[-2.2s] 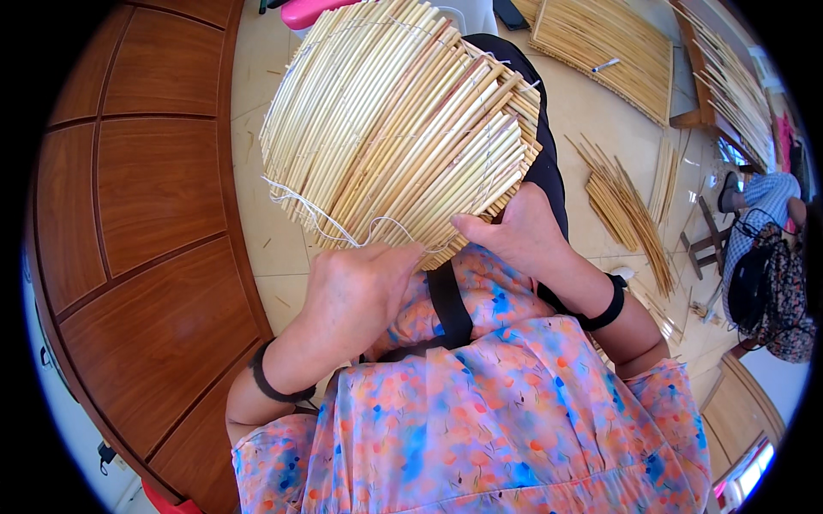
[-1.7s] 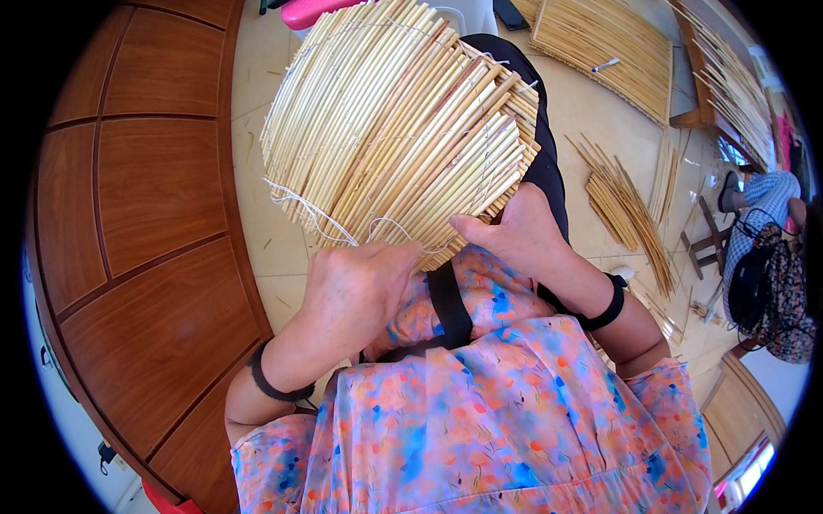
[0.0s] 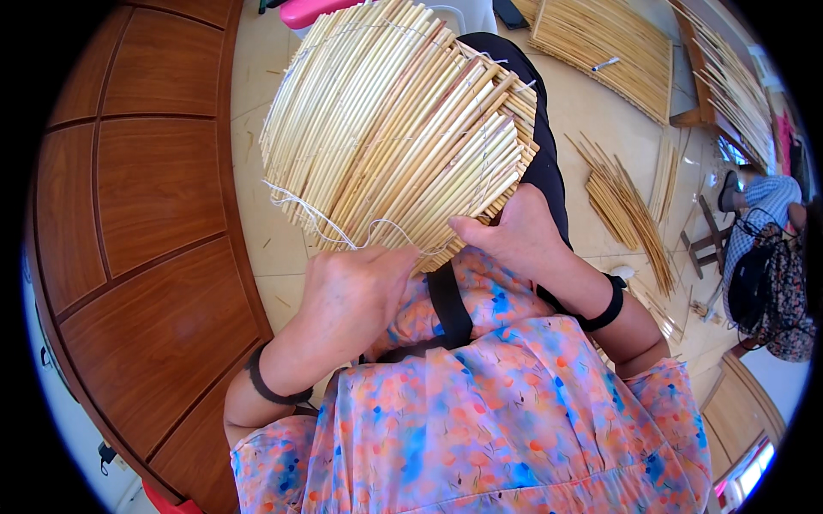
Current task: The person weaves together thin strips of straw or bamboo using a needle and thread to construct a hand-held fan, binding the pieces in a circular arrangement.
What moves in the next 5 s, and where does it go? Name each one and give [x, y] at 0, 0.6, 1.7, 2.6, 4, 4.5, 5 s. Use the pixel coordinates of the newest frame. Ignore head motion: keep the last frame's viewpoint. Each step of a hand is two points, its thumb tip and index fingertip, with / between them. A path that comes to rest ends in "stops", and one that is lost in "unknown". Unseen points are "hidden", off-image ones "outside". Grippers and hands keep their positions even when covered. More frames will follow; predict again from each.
round woven straw fan: hidden [398, 131] [398, 131] [447, 82] [342, 165] [416, 148] [397, 155]
metal sewing needle: hidden hidden hidden [453, 182] [295, 269] [401, 222] hidden
white thread: [366, 235] [366, 235] [385, 226] [479, 202] hidden [401, 257] [370, 263]
left hand: [397, 268]/[410, 254] [397, 268]/[410, 254] [405, 261]/[406, 259] [407, 199]/[433, 179] [291, 280]/[303, 258] [362, 240]/[415, 210] [343, 236]/[385, 227]

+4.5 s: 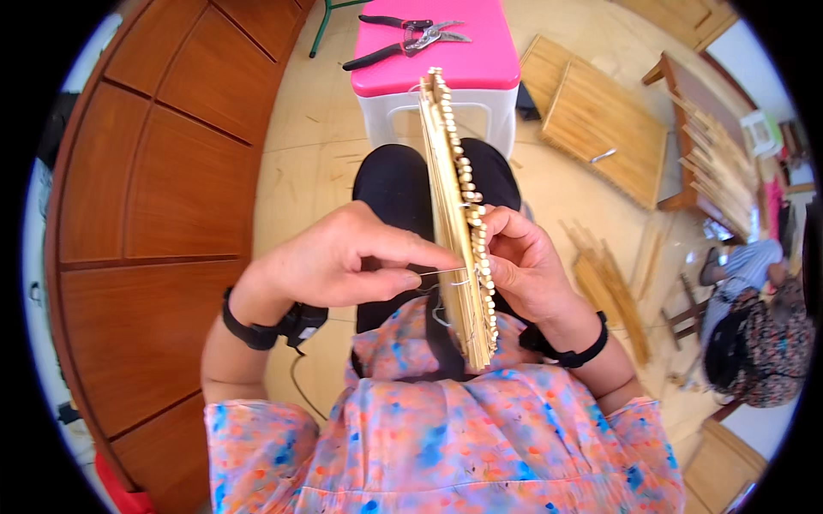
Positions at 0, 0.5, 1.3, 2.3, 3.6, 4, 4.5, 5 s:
round woven straw fan: [458, 221] [441, 223] [397, 220] [393, 222] [401, 220] [420, 204] [471, 186] [448, 215]
metal sewing needle: [440, 271] hidden hidden hidden [415, 283] [441, 248] [491, 203] hidden
white thread: [437, 296] [414, 296] hidden hidden hidden [387, 245] hidden hidden
left hand: [408, 280]/[452, 264] [393, 275]/[431, 272] [349, 294]/[368, 282] [341, 293]/[353, 278] [372, 268]/[338, 247] [430, 323]/[403, 299] [355, 128]/[381, 87] [523, 167]/[533, 142]
right hand: [477, 264]/[478, 242] [456, 274]/[458, 251] [397, 296]/[407, 281] [397, 298]/[401, 277] [402, 280]/[416, 245] [425, 236]/[445, 148] [527, 199]/[559, 170] [537, 159]/[571, 186]

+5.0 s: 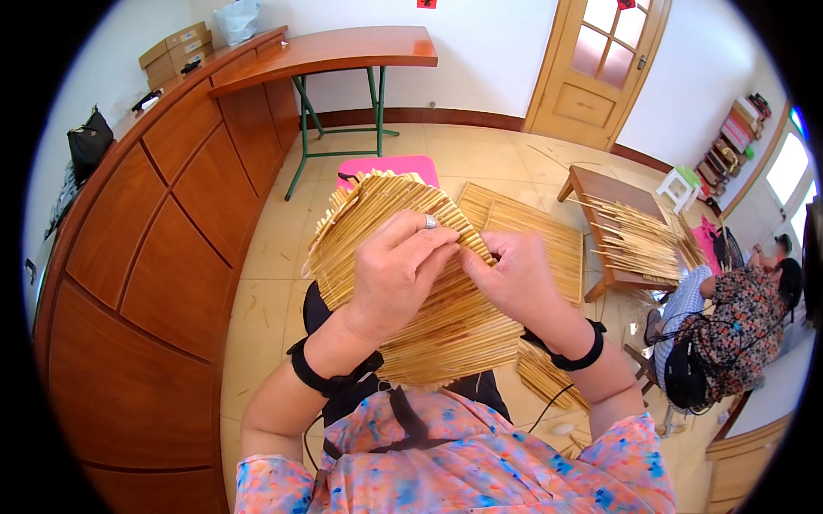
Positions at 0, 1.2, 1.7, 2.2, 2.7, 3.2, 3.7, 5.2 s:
round woven straw fan: [414, 285] [422, 306] [442, 291] [452, 297] [455, 298] [450, 291] [450, 289] [444, 278]
metal sewing needle: hidden [390, 265] [434, 279] [466, 289] [491, 296] [496, 279] [495, 282] hidden
white thread: hidden [421, 266] [318, 294] [264, 308] [365, 336] [365, 331] [366, 330] [339, 333]
left hand: [450, 250]/[452, 233] [378, 246]/[379, 259] unknown
right hand: [458, 248]/[482, 263] [454, 255]/[473, 276] [480, 247]/[496, 268] [498, 258]/[518, 280] [517, 279]/[521, 297] [512, 281]/[512, 289] [511, 281]/[510, 288] [490, 277]/[492, 280]

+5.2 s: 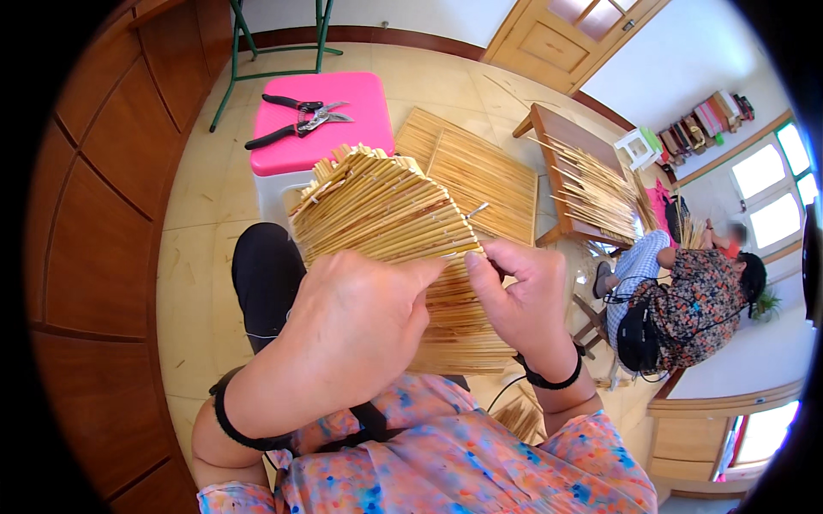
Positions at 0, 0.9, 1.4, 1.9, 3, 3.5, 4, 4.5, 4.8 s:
round woven straw fan: [401, 251] [314, 319] [253, 288] [301, 331] [297, 335] stops
left hand: [410, 292]/[434, 265] [274, 370]/[287, 354] [241, 396]/[255, 380] [249, 393]/[253, 380] [242, 412]/[251, 395] [234, 416]/[248, 401] [248, 416]/[255, 398] [233, 424]/[240, 415] [237, 426]/[237, 418]
right hand: [468, 255]/[468, 256] [335, 359]/[322, 333] [315, 385]/[296, 352] [304, 393]/[287, 364] [307, 396]/[290, 371] [303, 401]/[281, 369] [301, 404]/[281, 371] [302, 410]/[279, 375] [306, 403]/[286, 371]

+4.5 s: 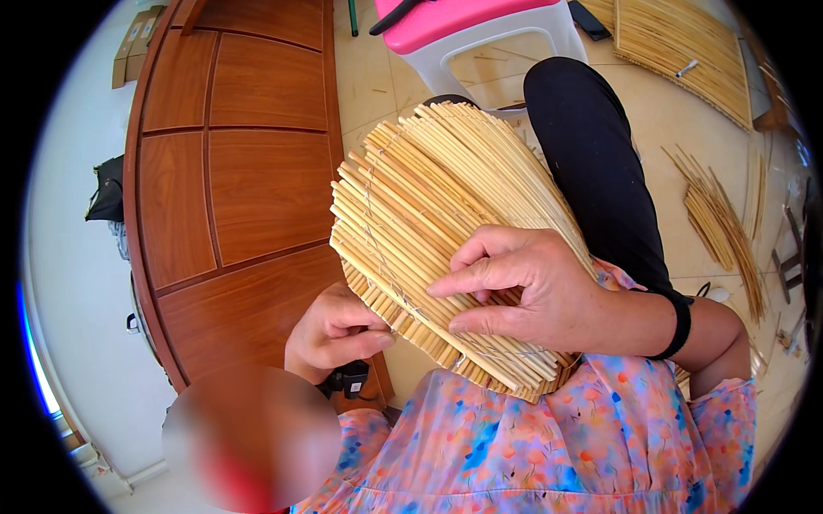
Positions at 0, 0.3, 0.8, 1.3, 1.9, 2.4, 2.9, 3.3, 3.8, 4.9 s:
round woven straw fan: [453, 244] [455, 244] [488, 198] [548, 159] [538, 145] [529, 152] [531, 153] [532, 152] [532, 166] [484, 219]
metal sewing needle: hidden hidden [489, 243] [566, 180] [556, 162] [540, 173] [544, 182] [543, 181] [545, 194] [445, 281]
white thread: hidden hidden [460, 218] [558, 168] [548, 155] [540, 166] [529, 169] [530, 169] [535, 184] hidden
left hand: [387, 335]/[396, 326] [389, 339]/[392, 329] [468, 269]/[481, 239] [524, 221]/[540, 190] [522, 197]/[534, 171] [506, 216]/[522, 190] [507, 216]/[523, 192] [507, 216]/[523, 188] [508, 230]/[524, 204] [435, 284]/[448, 271]
right hand: [457, 330]/[431, 291] [460, 326]/[440, 287] [531, 328]/[520, 206] [626, 203]/[623, 140] [608, 187]/[603, 135] [589, 201]/[588, 151] [593, 198]/[589, 146] [594, 200]/[590, 150] [594, 212]/[591, 165] [513, 286]/[490, 251]

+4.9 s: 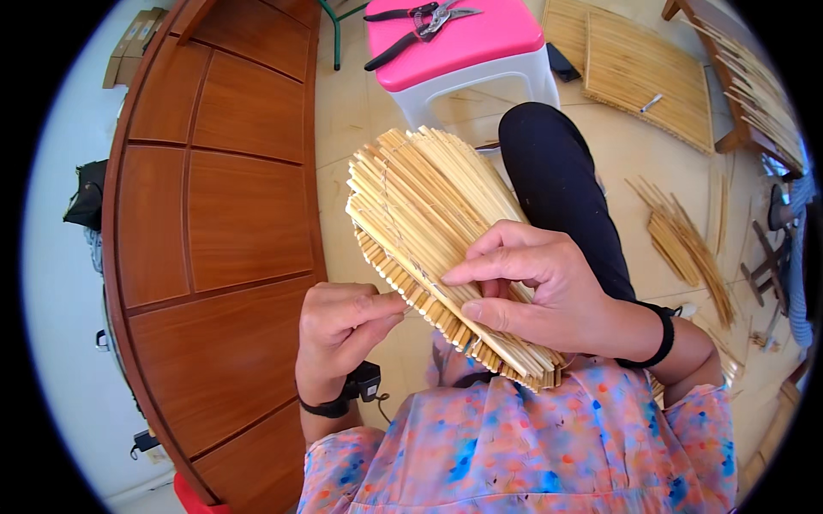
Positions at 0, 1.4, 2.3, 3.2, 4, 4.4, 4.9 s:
round woven straw fan: [444, 251] [433, 262] [424, 267] [429, 272] [438, 263] [414, 251] [478, 180]
metal sewing needle: [408, 310] hidden hidden hidden [450, 287] hidden hidden
white thread: hidden hidden hidden hidden [432, 298] [495, 290] [558, 280]
left hand: [398, 313]/[410, 300] [395, 332]/[402, 311] [366, 356]/[376, 339] [375, 350]/[386, 332] [347, 296]/[341, 260] [329, 273]/[333, 254] [514, 274]/[512, 250]
right hand: [471, 312]/[449, 279] [443, 349]/[423, 302] [426, 359]/[400, 313] [423, 369]/[412, 321] [469, 319]/[457, 293] [598, 439]/[592, 452] [541, 202]/[535, 216]

